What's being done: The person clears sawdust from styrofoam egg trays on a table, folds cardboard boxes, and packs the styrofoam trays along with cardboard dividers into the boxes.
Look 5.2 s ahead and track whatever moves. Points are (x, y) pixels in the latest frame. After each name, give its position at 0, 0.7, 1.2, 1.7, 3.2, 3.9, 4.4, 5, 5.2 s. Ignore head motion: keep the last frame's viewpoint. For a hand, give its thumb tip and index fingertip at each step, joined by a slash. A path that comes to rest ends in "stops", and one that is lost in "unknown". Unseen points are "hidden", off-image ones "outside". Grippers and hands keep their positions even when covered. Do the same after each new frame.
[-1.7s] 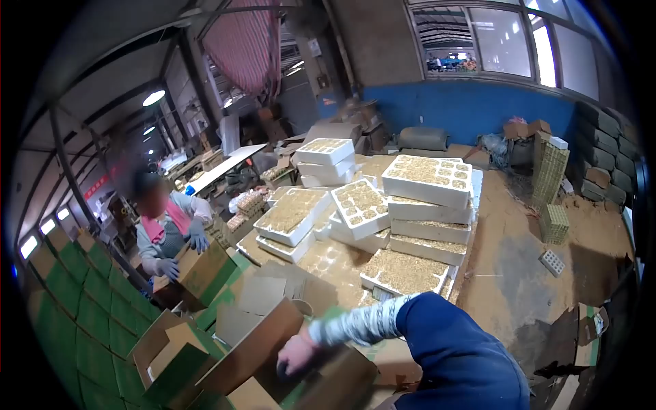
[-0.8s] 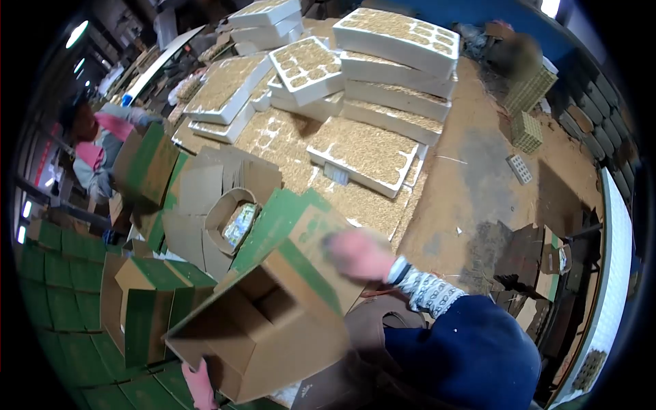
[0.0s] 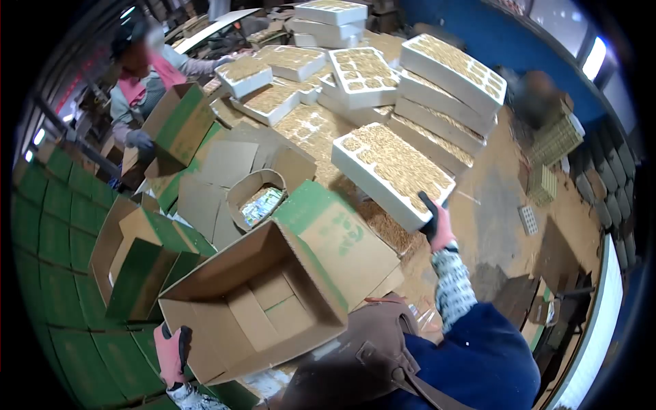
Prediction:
green and brown cardboard box: (256, 302) outside outside (260, 295) (291, 346) (275, 283) (287, 282) stops
styrofoam egg tray with sawdust: (393, 172) (249, 288) (293, 262) (276, 296) hidden hidden hidden hidden hidden
styrofoam egg tray with sawdust: (384, 220) (384, 220) (384, 220) (384, 220) (276, 274) (284, 280) stops
cardboard divider sheet: (292, 162) (292, 162) (292, 162) (292, 162) (292, 162) (292, 162) (292, 162) (285, 156) (283, 145)
left hand: (183, 328)/(186, 329) (203, 314)/(203, 304) (206, 332)/(210, 331) (193, 329)/(187, 320) (203, 321)/(207, 308) (201, 318)/(203, 300) (220, 207)/(218, 193) (261, 203)/(250, 193) (251, 197)/(248, 195)
right hand: (422, 197)/(423, 190) (309, 240)/(297, 213) (329, 244)/(331, 231) (423, 213)/(433, 203) (341, 269)/(318, 256) (338, 269)/(326, 240) (413, 178)/(426, 169) (303, 172)/(309, 160) (314, 156)/(318, 150)

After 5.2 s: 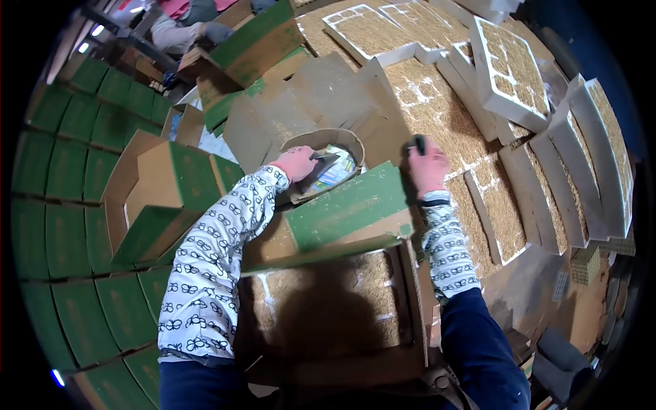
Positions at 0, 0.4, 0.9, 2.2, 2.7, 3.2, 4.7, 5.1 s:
green and brown cardboard box: (328, 307) (328, 307) (328, 307) (119, 222) (118, 155) (115, 178) (101, 176) (101, 176)
green and brown cardboard box: (343, 213) (343, 213) (343, 213) (343, 213) (343, 213) (343, 213) (406, 360) (419, 371)
cardboard divider sheet: (381, 113) (425, 131) (300, 341) hidden (127, 103) (113, 155) hidden hidden
small printed packet: (326, 164) (259, 177) hidden hidden hidden hidden hidden hidden
left hand: (315, 162)/(313, 156) (260, 181)/(262, 166) (237, 362)/(209, 334) (147, 290)/(115, 275) (135, 256)/(126, 251) (144, 249)/(125, 246) outside/(303, 394) outside/(306, 398)
right hand: (416, 146)/(423, 140) (464, 149)/(472, 133) (376, 367)/(359, 360) (357, 155)/(329, 147) (196, 137)/(190, 140) (188, 153)/(187, 143) (497, 329)/(544, 296) (506, 365)/(564, 312)

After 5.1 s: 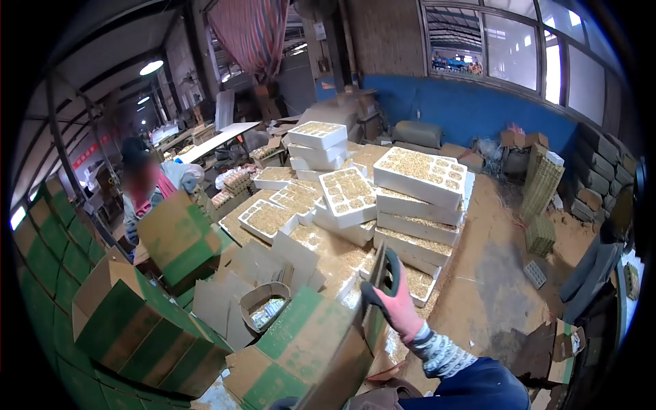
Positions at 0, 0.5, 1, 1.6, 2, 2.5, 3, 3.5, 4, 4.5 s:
green and brown cardboard box: (348, 343) (337, 344) (289, 356) (301, 370) (288, 362) (278, 376) (275, 394) (269, 386) (268, 385) outside
styrofoam egg tray with sawdust: (338, 264) (338, 264) (338, 264) (338, 264) (338, 264) (338, 264) (338, 264) (328, 265) (323, 258) (277, 353)
left hand: (290, 407)/(289, 391) outside/(276, 391) (274, 381)/(259, 367) (255, 395)/(236, 376) (217, 409)/(217, 399) (210, 385)/(206, 382) (206, 404)/(200, 400) (204, 402)/(200, 395) (206, 401)/(202, 398) (221, 398)/(218, 386)
right hand: (368, 291)/(391, 256) (349, 298)/(350, 274) (305, 355)/(283, 340) (277, 306)/(266, 283) (364, 341)/(369, 323) (333, 287)/(341, 294) (340, 281)/(340, 287) (331, 274)/(345, 278) (379, 254)/(371, 248) (318, 332)/(306, 324)

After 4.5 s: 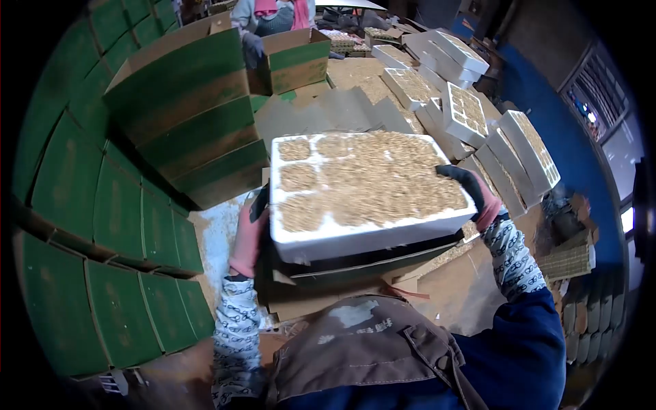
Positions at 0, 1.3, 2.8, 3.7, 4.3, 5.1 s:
green and brown cardboard box: (359, 266) (393, 225) (412, 212) stops
styrofoam egg tray with sawdust: (369, 190) (396, 219) hidden hidden hidden hidden
styrofoam egg tray with sawdust: (466, 111) (460, 108) (399, 229) (397, 254) stops
cardboard divider sheet: hidden (357, 162) (346, 168) (459, 139) (424, 138) (427, 196)
left hand: (265, 211)/(266, 197) (345, 199)/(330, 191) (317, 163)/(298, 152) (342, 149)/(334, 145) (397, 191)/(406, 171) (372, 218)/(366, 192)
right hand: (444, 188)/(433, 175) (454, 107)/(445, 104) (459, 207)/(457, 186) (484, 159)/(485, 152) (478, 173)/(474, 161) (480, 173)/(471, 152)

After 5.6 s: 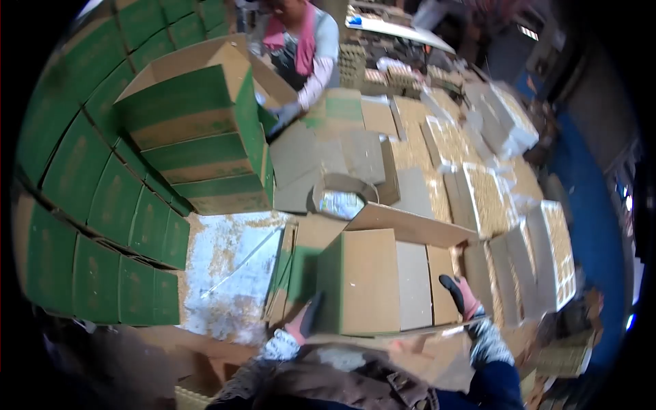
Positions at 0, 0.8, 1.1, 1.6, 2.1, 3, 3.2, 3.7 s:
green and brown cardboard box: (390, 277) (268, 20) (175, 43) (181, 46) stops
green and brown cardboard box: (302, 272) (302, 272) (302, 272) (302, 272) (362, 292) (474, 335) (442, 319) (444, 324)
left hand: (315, 302)/(320, 289) (120, 127)/(124, 122) (121, 128)/(118, 123) (254, 251)/(236, 225) (288, 321)/(278, 297) (312, 337)/(319, 298) (345, 320)/(349, 275) (364, 325)/(353, 269)
right hand: (443, 280)/(436, 278) (294, 78)/(294, 71) (240, 72)/(242, 59) (237, 309)/(200, 289) (428, 308)/(432, 288) (510, 300)/(530, 288) (457, 307)/(460, 284) (503, 217)/(506, 191)

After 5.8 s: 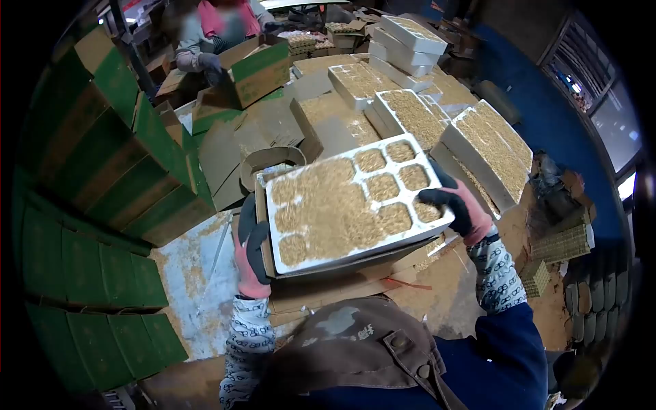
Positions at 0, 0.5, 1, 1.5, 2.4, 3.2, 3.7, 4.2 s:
green and brown cardboard box: (338, 261) (352, 221) (342, 222) (323, 231) (323, 231) (323, 231) (323, 231) (313, 228)
styrofoam egg tray with sawdust: (354, 205) (333, 234) (333, 234) (333, 234) hidden hidden hidden hidden
styrofoam egg tray with sawdust: (490, 152) (490, 152) (475, 138) (426, 119) (322, 235) (323, 240) (323, 240) hidden
cardboard divider sheet: (333, 138) (333, 138) (333, 138) (333, 138) (333, 138) (340, 119) (319, 208) (327, 226)
left hand: (261, 225)/(255, 200) (270, 237)/(259, 207) (290, 273)/(285, 257) (292, 263)/(293, 222) (226, 201)/(232, 196) (263, 159)/(257, 155) (249, 247)/(232, 215) (288, 261)/(287, 237)
right hand: (425, 195)/(417, 179) (411, 198)/(416, 182) (509, 156)/(502, 162) (499, 161)/(489, 152) (388, 226)/(387, 196) (367, 138)/(372, 127) (383, 240)/(363, 236) (403, 206)/(394, 197)

